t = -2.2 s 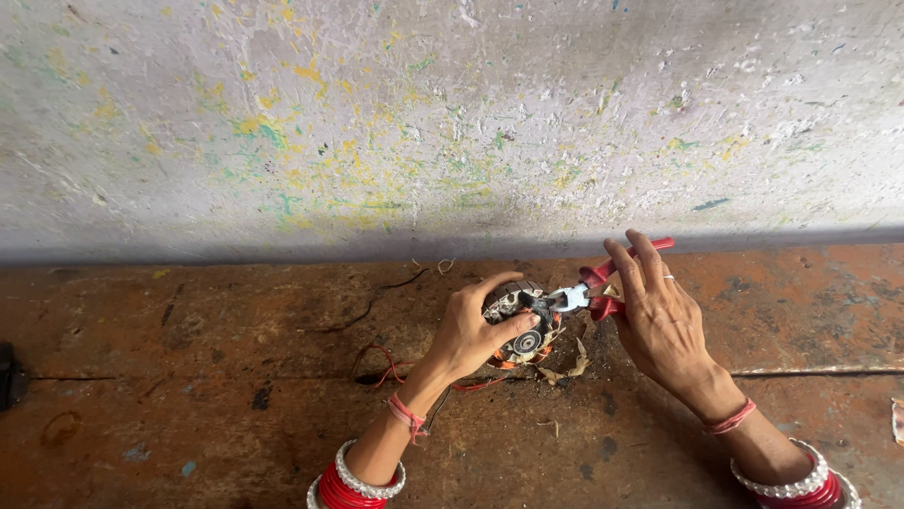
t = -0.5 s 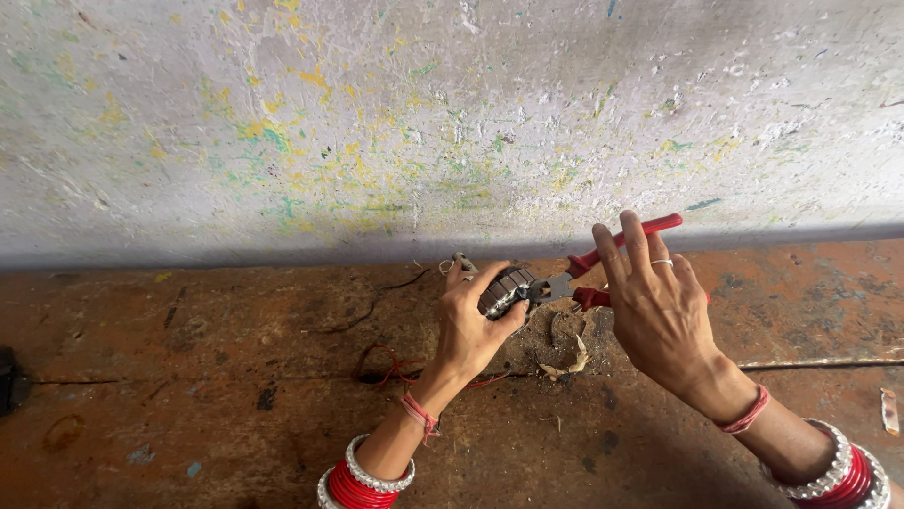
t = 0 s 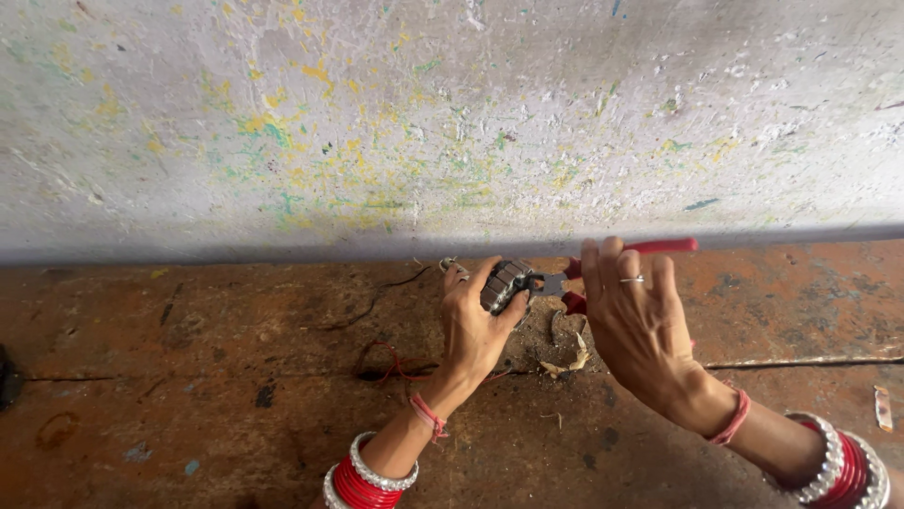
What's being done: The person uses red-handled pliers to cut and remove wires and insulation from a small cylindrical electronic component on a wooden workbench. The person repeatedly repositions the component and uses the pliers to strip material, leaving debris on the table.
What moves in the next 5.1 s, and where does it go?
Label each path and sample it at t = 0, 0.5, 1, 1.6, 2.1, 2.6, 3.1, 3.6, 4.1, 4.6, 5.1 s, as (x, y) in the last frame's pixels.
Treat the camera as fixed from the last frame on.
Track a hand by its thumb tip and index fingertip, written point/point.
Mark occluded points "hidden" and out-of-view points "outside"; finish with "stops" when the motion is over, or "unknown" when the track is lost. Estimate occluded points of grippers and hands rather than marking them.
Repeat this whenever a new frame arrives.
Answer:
red-handled pliers: (576, 284) (572, 285) (637, 283) (550, 353) (552, 337) (551, 347) (595, 372) (585, 378) (570, 353) (558, 353) (557, 353)
small cylindrical motor stator with shaft: (506, 286) (496, 284) (493, 297) (494, 294) (497, 294) (497, 295) (519, 319) (521, 311) (495, 295) stops
left hand: (520, 292)/(503, 262) (515, 289)/(494, 262) (484, 270)/(476, 264) (490, 271)/(491, 265) (501, 276)/(499, 269) (498, 281)/(498, 271) (524, 345)/(526, 298) (533, 327)/(528, 289) (498, 296)/(500, 272) (497, 291)/(494, 264) (502, 298)/(497, 269)
right hand: (599, 300)/(595, 245) (580, 286)/(592, 273) (635, 281)/(622, 266) (578, 393)/(540, 356) (570, 373)/(551, 345) (572, 394)/(534, 367) (633, 404)/(598, 405) (600, 415)/(579, 403) (584, 380)/(577, 373) (572, 379)/(573, 374) (571, 381)/(570, 374)

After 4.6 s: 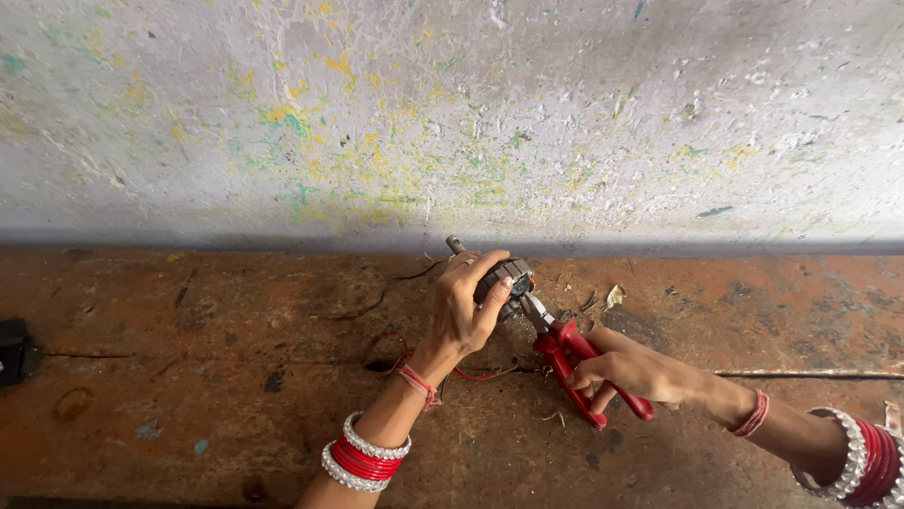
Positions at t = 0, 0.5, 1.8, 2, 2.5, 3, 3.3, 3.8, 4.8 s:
small cylindrical motor stator with shaft: (504, 284) (507, 286) (509, 288) (512, 289) (514, 283) (513, 287) (513, 287) (501, 284) (513, 305)
right hand: (577, 372)/(578, 367) (576, 373)/(575, 368) (573, 395)/(564, 383) (578, 404)/(566, 383) (584, 382)/(562, 377) (568, 397)/(578, 393) (578, 396)/(575, 382) (579, 355)/(595, 333) (534, 293)/(534, 273)

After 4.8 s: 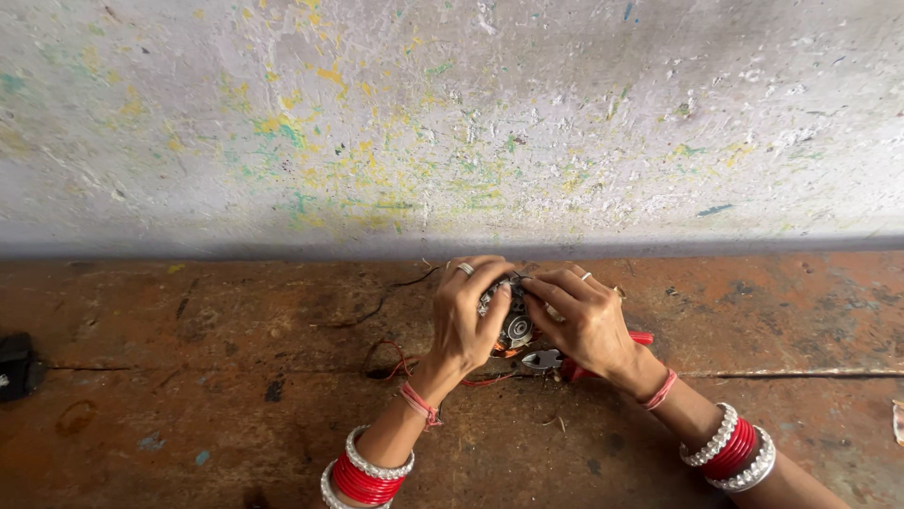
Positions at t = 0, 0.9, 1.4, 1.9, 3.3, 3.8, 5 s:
red-handled pliers: (575, 365) (575, 365) (575, 365) (575, 365) (575, 365) (575, 365) (629, 342)
left hand: (508, 290)/(505, 272) (512, 297)/(508, 290) (517, 297)/(515, 283) (519, 300)/(517, 287) (511, 300)/(512, 302) (508, 289)/(506, 272) (493, 274)/(495, 281)
right hand: (532, 301)/(531, 282) (544, 297)/(539, 280) (533, 304)/(534, 286) (531, 304)/(534, 288) (533, 295)/(538, 286) (571, 281)/(567, 269) (629, 362)/(637, 377)

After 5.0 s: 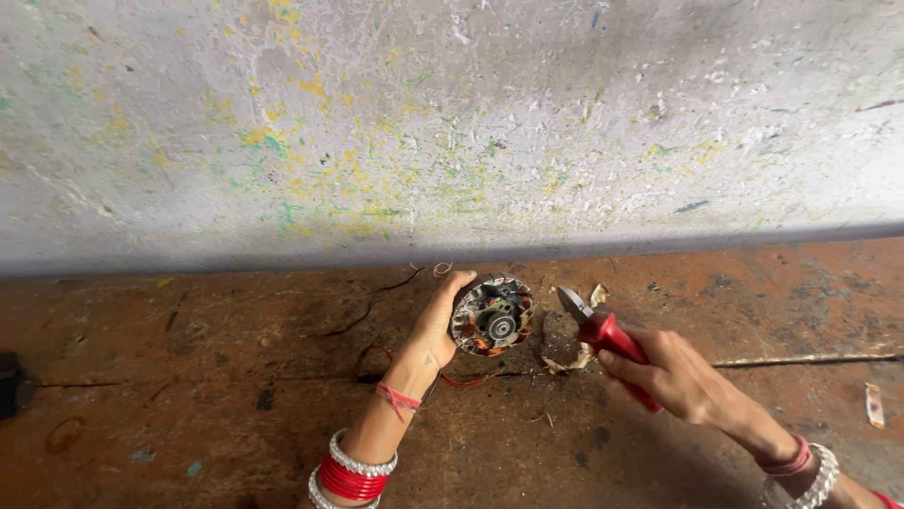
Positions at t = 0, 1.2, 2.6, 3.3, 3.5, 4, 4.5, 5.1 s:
red-handled pliers: (606, 336) (548, 358) (570, 373) (573, 379) (569, 356) (566, 377) stops
left hand: (473, 276)/(476, 283) (484, 293)/(478, 292) (505, 308)/(494, 308) (507, 309)/(494, 308) (498, 299)/(490, 300) (499, 299)/(491, 297) (475, 281)/(474, 283) (496, 290)/(483, 273)
right hand: (607, 356)/(616, 370) (551, 369)/(561, 397) (577, 406)/(558, 405) (564, 414)/(585, 412) (578, 392)/(579, 387) (566, 402)/(584, 359) (518, 318)/(517, 287) (516, 297)/(508, 270)

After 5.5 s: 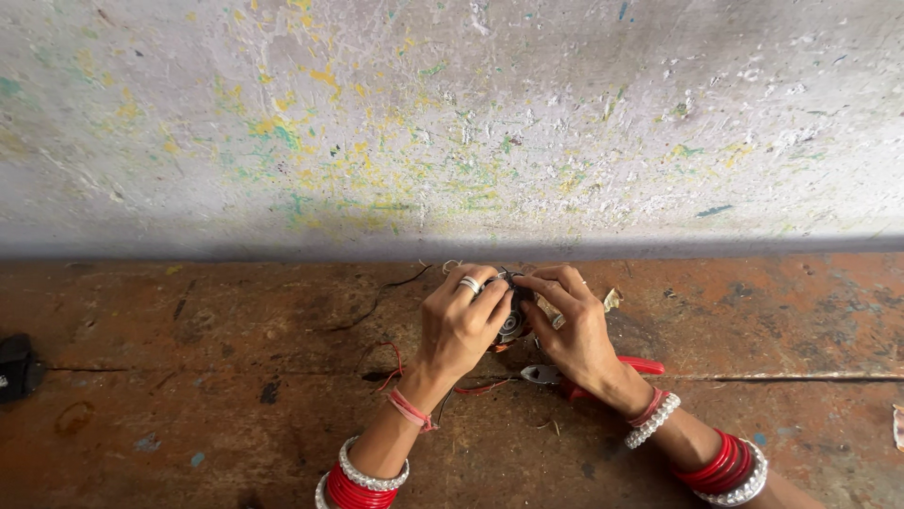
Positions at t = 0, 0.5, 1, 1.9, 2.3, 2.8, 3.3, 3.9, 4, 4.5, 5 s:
red-handled pliers: (578, 382) (578, 382) (578, 382) (578, 382) (578, 382) (577, 381) (596, 359) (557, 361) (554, 358) (563, 364) (577, 402)
small cylindrical motor stator with shaft: (508, 308) (509, 310) (507, 310) (506, 308) (506, 313) (503, 310) (497, 298) (495, 300) (496, 300) (503, 301) (512, 328)
left hand: (505, 294)/(500, 282) (504, 296)/(499, 283) (505, 297)/(501, 281) (488, 283)/(488, 287) (494, 284)/(482, 274) (489, 286)/(462, 277) (482, 305)/(476, 275) (489, 309)/(488, 276) (491, 310)/(492, 276) (498, 317)/(502, 285) (500, 350)/(517, 315)
right hand: (526, 309)/(518, 277) (522, 302)/(520, 279) (515, 300)/(515, 282) (532, 289)/(525, 276) (573, 347)/(562, 315) (615, 412)/(588, 356) (591, 379)/(607, 397) (559, 367)/(565, 399) (556, 365)/(562, 396) (566, 372)/(551, 382) (593, 406)/(576, 435)

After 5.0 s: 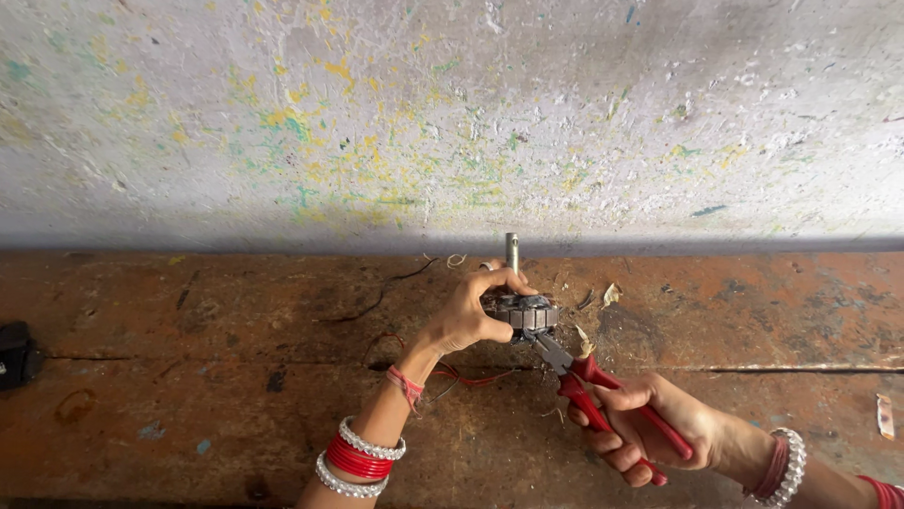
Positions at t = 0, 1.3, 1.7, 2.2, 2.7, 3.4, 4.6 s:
red-handled pliers: (586, 385) (580, 386) (576, 381) (583, 377) (586, 379) (571, 366) (575, 364)
small cylindrical motor stator with shaft: (523, 314) (524, 306) (523, 305) (523, 301) (525, 302) (510, 291) (528, 292)
left hand: (511, 335)/(528, 301) (514, 331)/(530, 294) (516, 328)/(531, 293) (521, 325)/(531, 286) (541, 319)/(530, 293) (519, 292)/(519, 272) (530, 283)/(529, 271)
right hand: (602, 388)/(585, 416) (589, 387)/(583, 400) (581, 391)/(576, 399) (579, 389)/(569, 401) (578, 393)/(584, 411) (567, 385)/(582, 353) (553, 310)/(545, 261)

